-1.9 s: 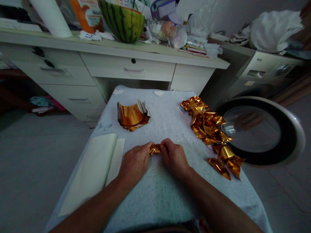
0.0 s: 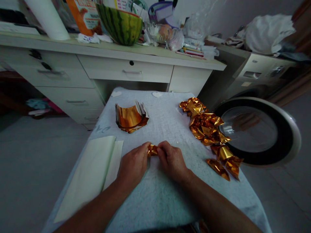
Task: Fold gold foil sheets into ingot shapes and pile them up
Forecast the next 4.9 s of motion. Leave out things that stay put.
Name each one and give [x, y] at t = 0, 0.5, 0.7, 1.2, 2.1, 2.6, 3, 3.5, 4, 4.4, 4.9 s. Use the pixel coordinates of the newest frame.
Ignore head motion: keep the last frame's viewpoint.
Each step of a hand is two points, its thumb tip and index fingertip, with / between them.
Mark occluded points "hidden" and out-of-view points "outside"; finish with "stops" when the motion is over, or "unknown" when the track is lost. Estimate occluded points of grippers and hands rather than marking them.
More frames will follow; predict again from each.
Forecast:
small folded gold foil ingot: [153, 150] [153, 151] [154, 152] [154, 152] [153, 151] [153, 151] [153, 151] [153, 151] [153, 148] [152, 147] [157, 139]
left hand: [146, 151]/[151, 144] [149, 149]/[152, 147] [149, 150]/[152, 147] [149, 151]/[152, 146] [149, 149]/[153, 146] [151, 149]/[156, 147] [150, 148]/[156, 148] [150, 148]/[157, 148] [147, 146]/[153, 145] [146, 145]/[151, 145] [144, 144]/[148, 142]
right hand: [159, 149]/[157, 152] [160, 150]/[158, 152] [161, 149]/[158, 151] [160, 149]/[159, 150] [159, 150]/[157, 149] [160, 150]/[157, 149] [158, 152]/[155, 150] [159, 151]/[156, 150] [161, 149]/[160, 143] [163, 153]/[155, 146] [167, 146]/[164, 146]

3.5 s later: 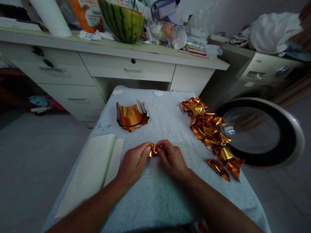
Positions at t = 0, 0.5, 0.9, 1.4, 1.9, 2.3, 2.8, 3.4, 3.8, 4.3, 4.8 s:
small folded gold foil ingot: [153, 150] [154, 147] [152, 146] [157, 138] [176, 126] [216, 126] hidden hidden hidden hidden hidden
left hand: [151, 147]/[157, 147] [148, 144]/[154, 144] [146, 144]/[152, 144] [144, 143]/[149, 141] [150, 150]/[152, 146] [150, 152]/[153, 148] [150, 152]/[153, 149] [150, 152]/[153, 148] [147, 150]/[152, 153] [145, 145]/[148, 149] [143, 145]/[145, 148]
right hand: [159, 150]/[156, 149] [162, 148]/[160, 142] [163, 153]/[155, 145] [168, 145]/[164, 145] [184, 134]/[182, 136] [212, 128]/[211, 135] [226, 126]/[222, 129] [170, 139]/[169, 142] [157, 135]/[149, 133] [144, 118]/[144, 112] [143, 110]/[143, 112]

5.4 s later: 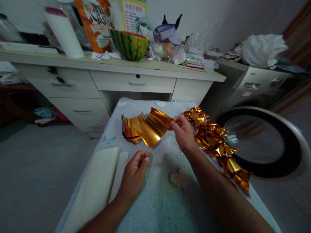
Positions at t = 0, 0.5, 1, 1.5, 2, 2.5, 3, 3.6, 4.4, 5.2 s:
gold foil sheet with white back: [154, 127] [164, 149] [164, 150] [165, 150] [166, 150] [167, 152] [168, 153] [168, 153] [156, 149] [154, 155]
left hand: [148, 157]/[149, 161] [149, 156]/[149, 161] [151, 159]/[153, 156] [154, 165]/[158, 164] [155, 166]/[158, 165] [155, 166]/[158, 165] [157, 163]/[154, 148] [158, 162]/[158, 152] [152, 157]/[149, 154] [149, 152]/[148, 145]
right hand: [171, 122]/[172, 123] [174, 138]/[176, 135] [172, 138]/[171, 138] [176, 135]/[175, 137] [177, 138]/[176, 134] [177, 138]/[174, 136] [177, 136]/[174, 137] [177, 136]/[174, 136] [167, 148]/[168, 145] [165, 152]/[165, 147]

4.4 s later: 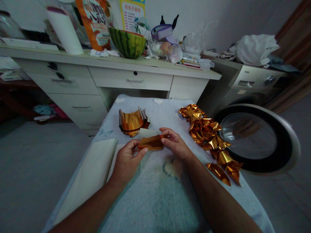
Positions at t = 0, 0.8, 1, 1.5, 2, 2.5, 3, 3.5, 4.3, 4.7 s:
gold foil sheet with white back: [151, 140] [148, 146] [149, 146] [149, 148] [150, 151] [151, 151] [150, 151] [151, 151] [152, 151] [152, 148]
left hand: [147, 147]/[145, 145] [144, 143]/[144, 137] [144, 142]/[145, 136] [144, 143]/[144, 140] [143, 151]/[144, 140] [147, 158]/[154, 161] [147, 159]/[149, 160] [146, 159]/[146, 162] [145, 160]/[146, 161] [144, 157]/[145, 150]
right hand: [162, 140]/[162, 137] [159, 143]/[159, 139] [160, 139]/[162, 144] [157, 142]/[161, 145] [158, 145]/[157, 138] [160, 145]/[158, 138] [155, 155]/[158, 150] [158, 153]/[160, 148] [160, 151]/[162, 149] [158, 149]/[157, 145]

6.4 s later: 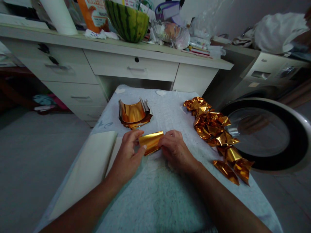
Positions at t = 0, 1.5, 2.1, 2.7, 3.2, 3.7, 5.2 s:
right hand: [164, 147]/[158, 150] [164, 147]/[167, 149] [161, 148]/[162, 146] [153, 151]/[155, 151] [146, 153]/[155, 149] [161, 148]/[168, 140] [164, 145]/[166, 146]

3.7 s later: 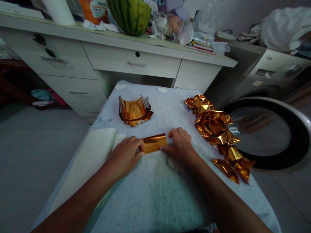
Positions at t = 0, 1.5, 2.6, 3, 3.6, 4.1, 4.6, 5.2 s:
gold foil sheet with white back: [152, 144] [154, 141] [154, 145] [154, 144] [153, 143] [151, 145] [145, 146] [152, 135]
left hand: [142, 152]/[143, 154] [146, 147]/[144, 147] [146, 138]/[142, 135] [143, 137]/[139, 131] [150, 146]/[155, 142] [157, 150]/[156, 141] [156, 148]/[147, 150] [142, 138]/[142, 143]
right hand: [162, 146]/[169, 138] [165, 142]/[166, 143] [164, 142]/[163, 136] [166, 140]/[166, 137] [163, 141]/[163, 139] [161, 145]/[159, 140] [161, 150]/[154, 147] [167, 136]/[167, 136]

